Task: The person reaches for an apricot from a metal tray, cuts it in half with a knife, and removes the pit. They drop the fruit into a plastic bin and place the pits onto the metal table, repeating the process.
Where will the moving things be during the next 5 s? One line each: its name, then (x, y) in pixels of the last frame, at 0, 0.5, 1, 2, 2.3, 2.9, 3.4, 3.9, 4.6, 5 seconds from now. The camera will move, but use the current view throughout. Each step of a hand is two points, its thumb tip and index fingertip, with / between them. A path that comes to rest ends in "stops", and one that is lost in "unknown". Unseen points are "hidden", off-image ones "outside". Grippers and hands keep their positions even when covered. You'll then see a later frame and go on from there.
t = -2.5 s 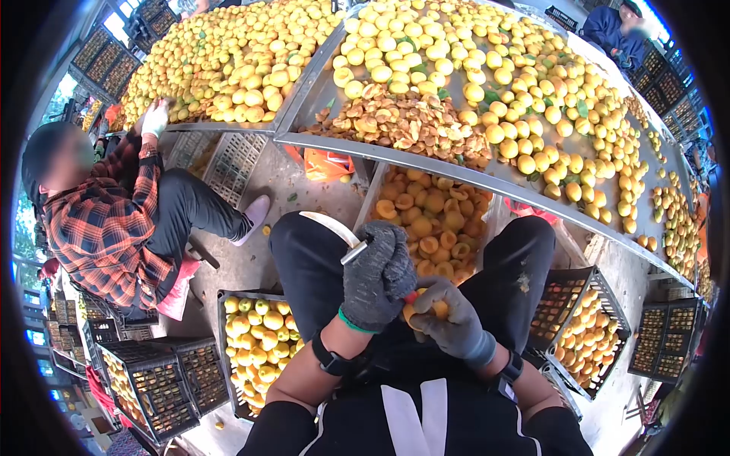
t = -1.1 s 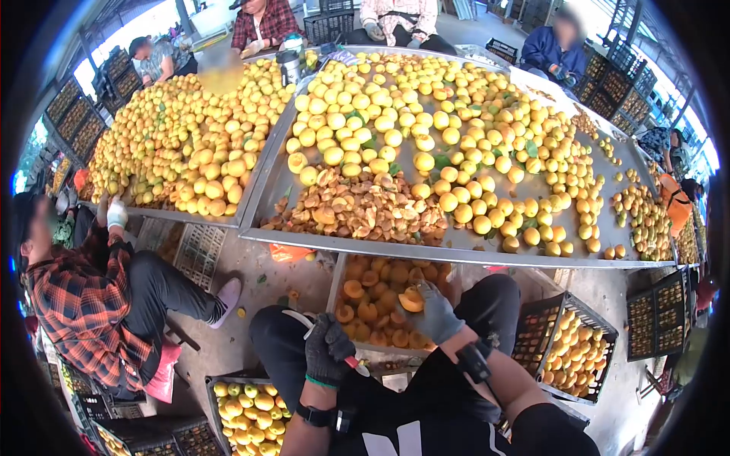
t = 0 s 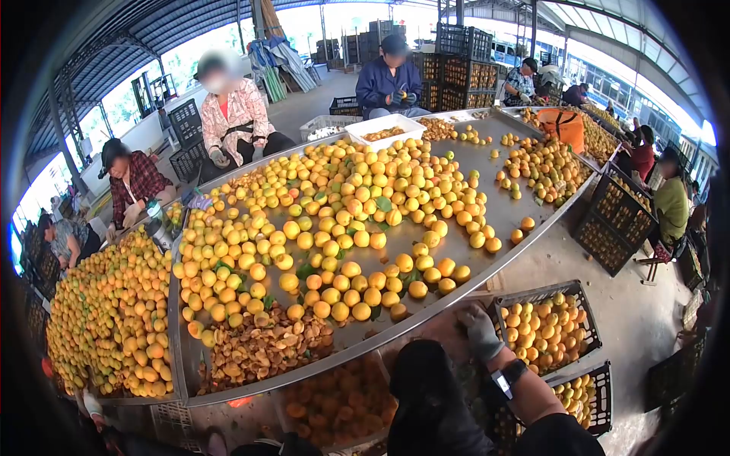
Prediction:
red-handled curved knife: hidden hidden hidden (350, 440) (348, 451) (328, 453) (338, 451) (341, 454) (350, 452) (325, 451)
yellow apricot: hidden hidden hidden hidden hidden (344, 448) (348, 449) (352, 451) (361, 454) (348, 436)

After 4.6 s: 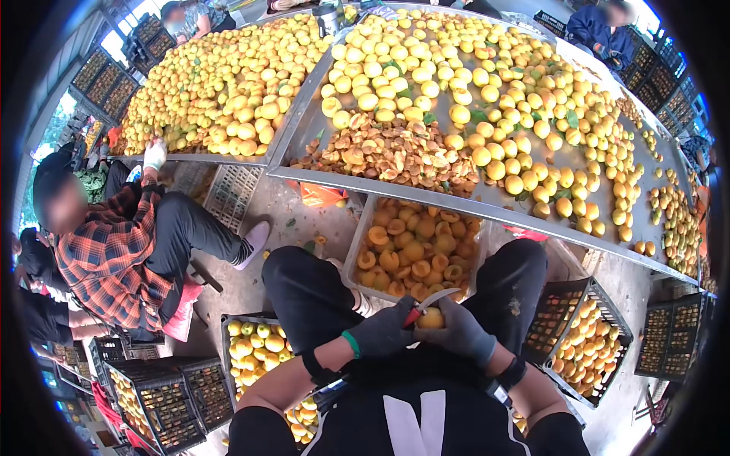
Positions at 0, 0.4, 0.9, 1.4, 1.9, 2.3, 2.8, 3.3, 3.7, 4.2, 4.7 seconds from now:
red-handled curved knife: (417, 310) (410, 293) (410, 320) (410, 324) (407, 315) (410, 302) (417, 304) (412, 292) (407, 296) (403, 292) (395, 300)
yellow apricot: (430, 319) (447, 291) (455, 300) (448, 303) (446, 302) (442, 295) (444, 280) (429, 277) (424, 283) (419, 281) (420, 298)
left hand: (418, 332)/(416, 307) (410, 315)/(406, 275) (419, 334)/(409, 312) (408, 329)/(405, 313) (399, 318)/(407, 301) (407, 308)/(411, 292) (427, 318)/(418, 297) (416, 310)/(407, 288) (403, 306)/(399, 287) (398, 301)/(396, 285) (411, 318)/(391, 279)
right hand: (420, 333)/(422, 310) (436, 304)/(448, 273) (438, 327)/(452, 279) (429, 331)/(444, 286) (422, 321)/(445, 283) (421, 305)/(442, 274) (447, 285)/(439, 259) (445, 276)/(425, 261) (437, 282)/(421, 269) (427, 284)/(417, 271) (443, 281)/(415, 287)

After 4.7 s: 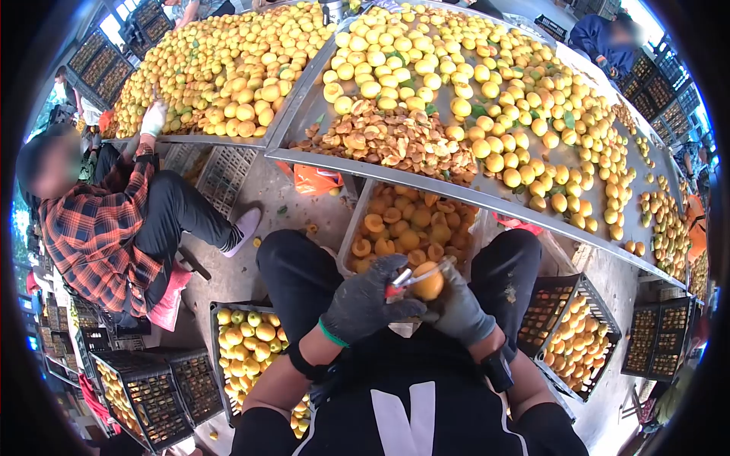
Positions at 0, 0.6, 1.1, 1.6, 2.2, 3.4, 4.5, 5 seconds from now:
red-handled curved knife: (401, 283) (423, 323) (401, 278) (411, 301) (397, 248) (350, 248) (344, 240) (351, 252)
yellow apricot: (425, 282) (421, 282) (417, 283) (414, 292) (425, 254) (421, 287) (410, 298) (406, 327)
left hand: (417, 301)/(397, 262) (425, 332)/(439, 288) (426, 292)/(417, 270) (418, 315)/(419, 264) (427, 264)/(423, 246) (383, 263)/(382, 244) (372, 250)/(376, 234) (388, 267)/(400, 247)
right hand: (448, 266)/(418, 271) (403, 326)/(400, 292) (421, 278)/(421, 265) (394, 308)/(414, 253) (449, 232)/(428, 237) (434, 281)/(415, 269) (412, 298)/(403, 282) (401, 309)/(383, 309)

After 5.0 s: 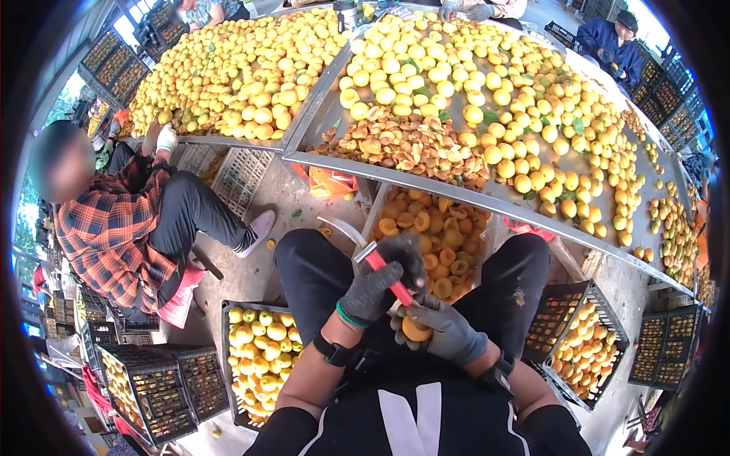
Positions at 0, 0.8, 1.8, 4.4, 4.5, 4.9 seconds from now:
red-handled curved knife: (367, 251) (363, 269) (328, 252) hidden hidden hidden
yellow apricot: (417, 326) (421, 319) (451, 269) hidden hidden hidden
left hand: (402, 265)/(414, 247) (394, 263)/(401, 261) (344, 243)/(358, 248) unknown
right hand: (413, 308)/(396, 307) (415, 325)/(411, 301) (463, 242)/(444, 247) unknown

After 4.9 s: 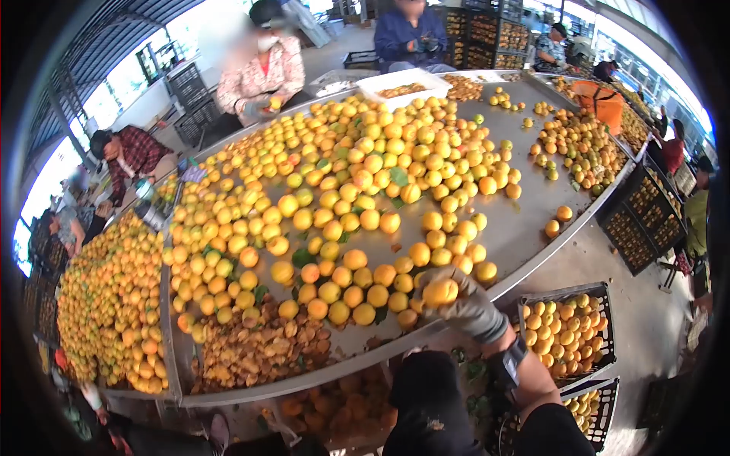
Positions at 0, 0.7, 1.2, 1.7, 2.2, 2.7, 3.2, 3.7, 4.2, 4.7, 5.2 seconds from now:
orange-yellow apricot: (440, 293) outside outside outside outside outside outside outside outside outside outside
left hand: (321, 445)/(319, 437) outside outside outside outside outside outside outside outside outside outside
right hand: (439, 311)/(431, 281) outside outside outside outside outside outside outside outside outside outside

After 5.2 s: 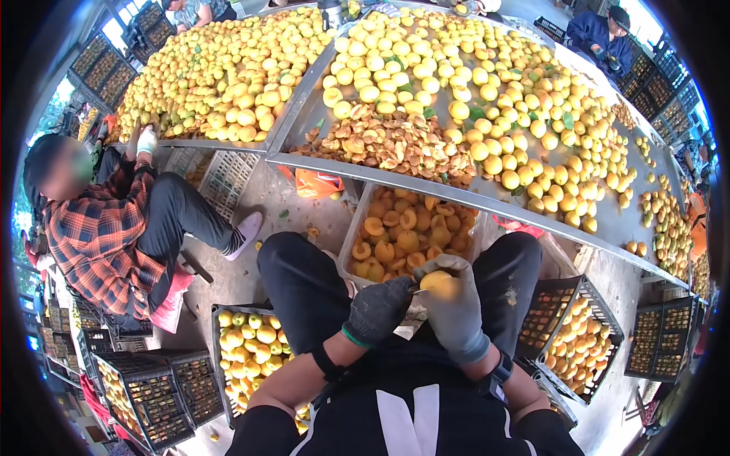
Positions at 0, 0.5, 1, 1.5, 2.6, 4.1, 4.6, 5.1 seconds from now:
red-handled curved knife: (413, 291) (408, 282) hidden hidden (407, 276) (378, 241) (381, 245) (385, 244)
orange-yellow apricot: (439, 285) (433, 272) (421, 269) (423, 278) (426, 280) (404, 253) (398, 275) (401, 272)
left hand: (406, 301)/(409, 281) (405, 294)/(397, 279) (401, 285)/(390, 275) (415, 305)/(414, 295) (436, 302)/(420, 269) (396, 250)/(392, 249) stops
right hand: (419, 297)/(435, 270) (433, 276)/(428, 254) (422, 274)/(425, 251) (428, 285)/(412, 274) (444, 269)/(424, 262) (411, 257)/(410, 234) (395, 287)/(401, 253) (401, 272)/(406, 254)

